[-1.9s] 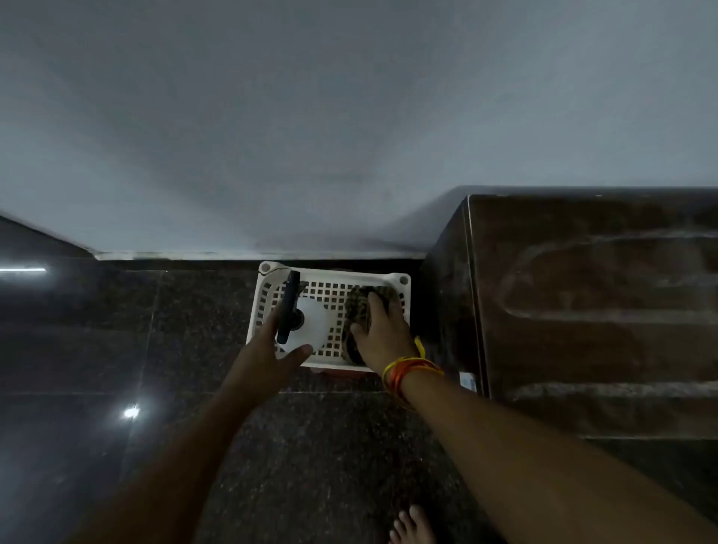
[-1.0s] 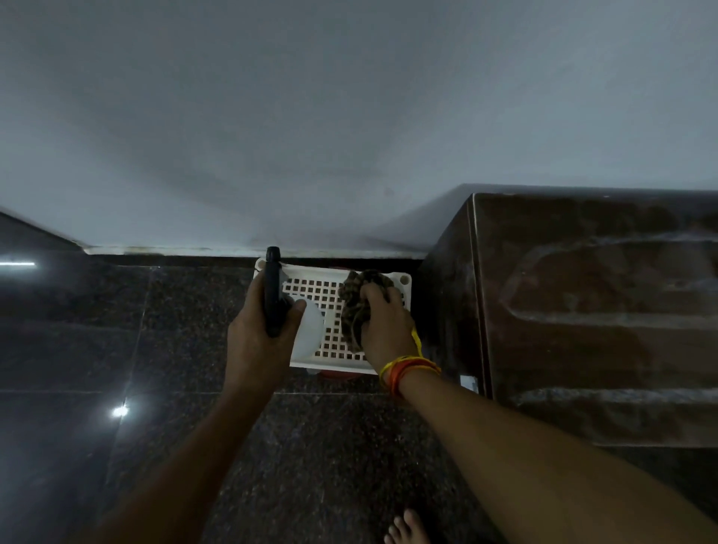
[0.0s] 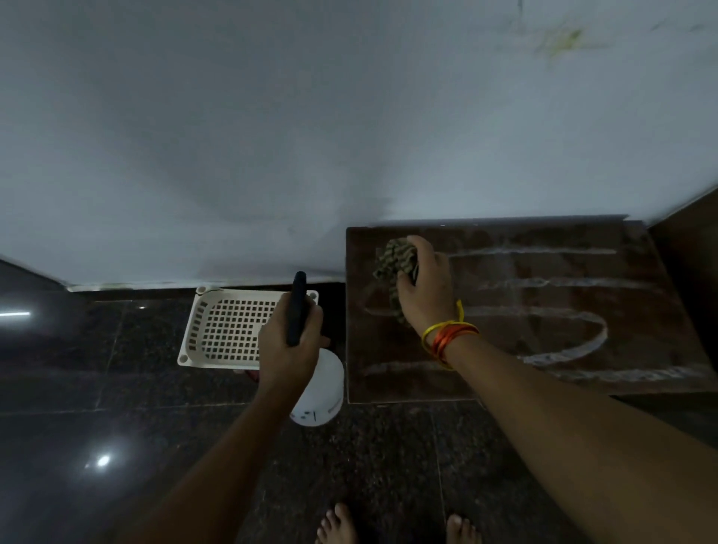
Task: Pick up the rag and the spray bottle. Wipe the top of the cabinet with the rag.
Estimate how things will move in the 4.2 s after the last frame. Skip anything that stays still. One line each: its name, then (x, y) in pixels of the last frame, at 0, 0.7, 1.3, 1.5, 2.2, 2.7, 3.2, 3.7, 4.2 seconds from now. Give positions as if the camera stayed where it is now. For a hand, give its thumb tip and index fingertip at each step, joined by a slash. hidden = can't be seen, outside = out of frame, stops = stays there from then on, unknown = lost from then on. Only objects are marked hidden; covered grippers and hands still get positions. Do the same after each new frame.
white spray bottle with black nozzle: (317, 384) (368, 457) (272, 472) (262, 487) (252, 478) (292, 428) (354, 436) (383, 450) (392, 402)
green checked rag: (396, 264) (491, 293) (485, 324) (476, 334) (492, 335) (499, 323) (539, 328) (559, 328) (566, 321)
left hand: (317, 307)/(319, 307) (386, 351)/(385, 369) (389, 428)/(370, 422) (386, 443)/(365, 433) (357, 401)/(340, 411) (408, 364)/(381, 366) (475, 387)/(446, 383) (502, 404)/(477, 394) (487, 337)/(475, 355)
right hand: (405, 274)/(408, 237) (502, 304)/(501, 270) (498, 331)/(496, 298) (486, 343)/(483, 309) (505, 346)/(504, 309) (509, 332)/(509, 298) (551, 336)/(553, 300) (573, 338)/(572, 302) (583, 330)/(582, 295)

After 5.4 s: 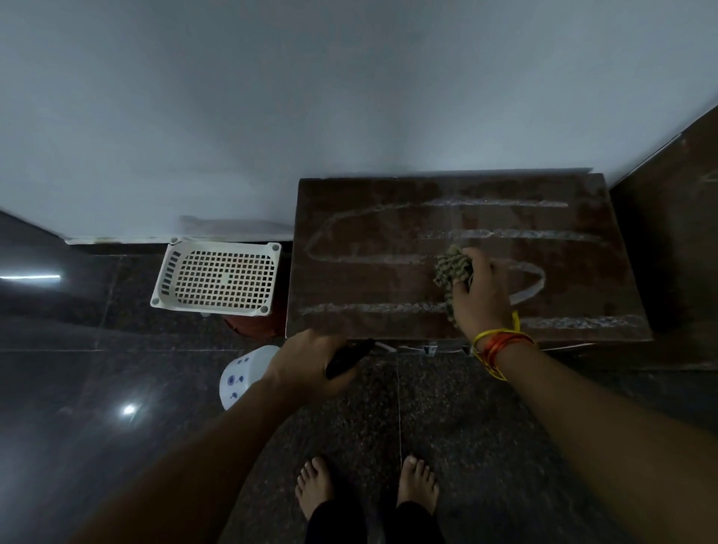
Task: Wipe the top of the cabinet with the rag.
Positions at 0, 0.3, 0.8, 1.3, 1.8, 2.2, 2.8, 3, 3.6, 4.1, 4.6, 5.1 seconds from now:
white spray bottle with black nozzle: (249, 374) (205, 393) (264, 409) (275, 372) (243, 346) (241, 338) (240, 333) (240, 329) (238, 309) (242, 289) (248, 277) (250, 271)
green checked rag: (452, 271) (437, 274) (392, 268) (346, 283) (328, 281) (318, 267) (306, 278) (306, 267) (308, 252) (310, 240) (310, 221) (312, 211)
left hand: (358, 365)/(357, 349) (311, 362)/(307, 362) (298, 317)/(291, 341) (282, 290)/(283, 308) (258, 270)/(262, 285) (261, 274)/(260, 274) (252, 270)/(251, 281) (250, 268)/(251, 276) (247, 249)/(246, 255) (251, 233)/(252, 229) (256, 221)/(256, 229) (260, 217)/(259, 214)
right hand: (460, 280)/(462, 248) (446, 281)/(448, 249) (398, 275)/(404, 244) (337, 312)/(354, 281) (316, 317)/(340, 296) (309, 307)/(314, 275) (290, 319)/(307, 295) (292, 306)/(296, 276) (290, 286)/(302, 265) (292, 275)/(304, 252) (295, 256)/(308, 236) (297, 245)/(309, 225)

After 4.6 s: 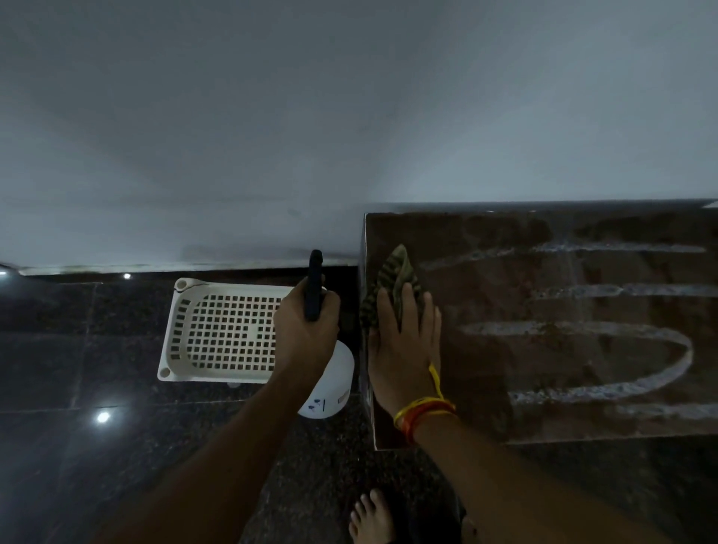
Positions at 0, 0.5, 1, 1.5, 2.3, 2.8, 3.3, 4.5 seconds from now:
white spray bottle with black nozzle: (329, 379) (332, 371) (329, 363) (323, 361) (336, 374) (354, 428) (377, 502) (461, 508)
green checked rag: (392, 279) (393, 265) (389, 228) (383, 219) (406, 239) (421, 294) (438, 351) (485, 351)
left hand: (328, 290)/(333, 305) (332, 282)/(338, 285) (328, 278)/(331, 290) (324, 279)/(328, 290) (337, 280)/(340, 287) (348, 315)/(358, 321) (368, 375)/(383, 387) (447, 371)/(461, 395)
right hand: (378, 332)/(387, 297) (378, 314)/(386, 280) (375, 275)/(386, 241) (372, 250)/(378, 219) (394, 277)/(401, 249) (412, 342)/(418, 307) (432, 414)/(442, 369) (476, 403)/(484, 360)

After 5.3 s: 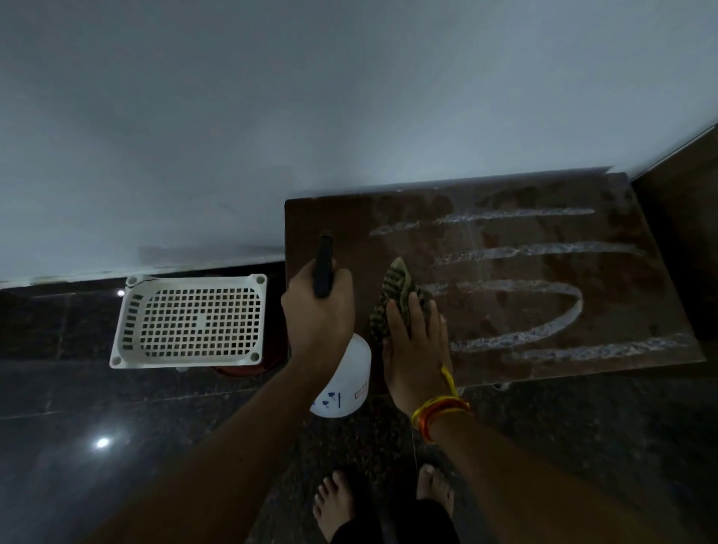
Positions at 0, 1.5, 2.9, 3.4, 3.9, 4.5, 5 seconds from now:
white spray bottle with black nozzle: (344, 377) (348, 339) (339, 329) (351, 355) (382, 398) (389, 434) (408, 446)
green checked rag: (396, 292) (387, 236) (388, 192) (397, 206) (406, 248) (419, 321) (439, 289)
left hand: (338, 263)/(347, 282) (338, 237)/(346, 248) (334, 229)/(339, 237) (345, 250)/(351, 254) (370, 284)/(378, 292) (380, 308)/(389, 317) (404, 322)/(413, 329)
right hand: (385, 337)/(393, 299) (381, 277)/(386, 247) (383, 213)/(388, 183) (391, 233)/(394, 204) (401, 284)/(404, 254) (413, 380)/(421, 338) (434, 328)/(437, 293)

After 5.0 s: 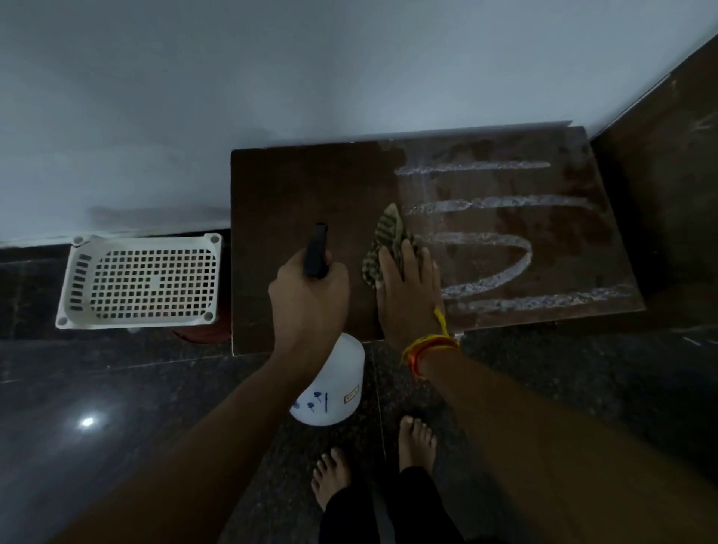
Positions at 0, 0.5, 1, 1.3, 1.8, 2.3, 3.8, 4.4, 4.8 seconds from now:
white spray bottle with black nozzle: (332, 380) (360, 348) (375, 322) (376, 307) (368, 290) (367, 269) (364, 272) (387, 328) (392, 373)
green checked rag: (387, 240) (393, 228) (396, 229) (400, 230) (397, 188) (395, 160) (404, 152) (415, 215) (417, 229)
left hand: (334, 261)/(340, 265) (355, 232)/(361, 236) (368, 215)/(375, 214) (367, 202)/(375, 202) (360, 193)/(366, 192) (358, 178)/(363, 174) (349, 178)/(354, 172) (374, 221)/(381, 225) (385, 251)/(392, 262)
right hand: (381, 279)/(386, 245) (386, 270)/(390, 237) (389, 274)/(394, 243) (395, 274)/(398, 246) (392, 233)/(399, 201) (391, 201)/(396, 173) (397, 181)/(400, 152) (412, 259)/(415, 230) (411, 269)/(415, 238)

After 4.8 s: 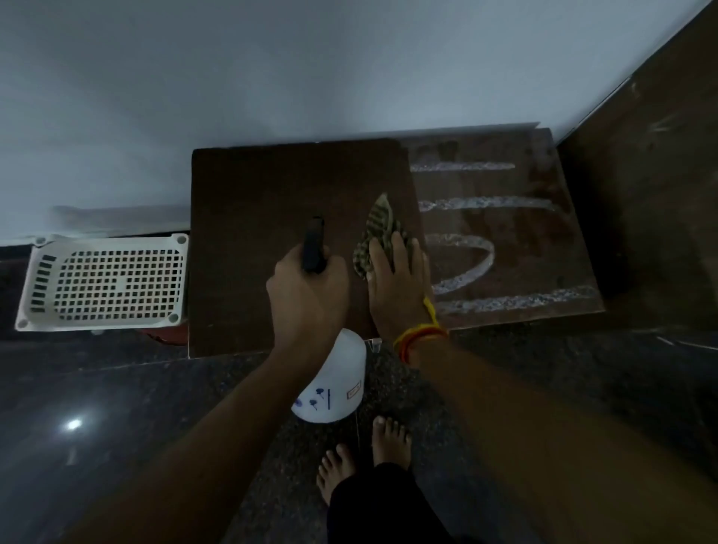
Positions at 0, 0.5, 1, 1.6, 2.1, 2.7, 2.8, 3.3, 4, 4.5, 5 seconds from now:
white spray bottle with black nozzle: (334, 377) (346, 400) (375, 384) (401, 401) (390, 365) (346, 369) (342, 360) (445, 328) (487, 364) (477, 406) (474, 405)
green checked rag: (379, 230) (376, 246) (381, 241) (493, 238) (579, 224) (586, 233) (581, 231) (585, 217) (602, 210) (529, 258) (533, 256)
left hand: (331, 253)/(336, 265) (342, 275)/(350, 286) (364, 264)/(372, 273) (426, 291)/(424, 298) (483, 316)/(486, 330) (454, 332)/(449, 327) (440, 311)/(433, 312) (500, 213)/(491, 240) (526, 267)/(539, 280) (476, 297)/(479, 316) (466, 298)/(474, 319)
right hand: (372, 271)/(378, 240) (371, 288)/(374, 254) (375, 286)/(378, 252) (503, 268)/(503, 230) (590, 241)/(600, 208) (596, 248)/(605, 215) (593, 248)/(601, 215) (599, 232)/(606, 198) (617, 228)/(622, 193) (528, 297)/(529, 261) (525, 296)/(531, 262)

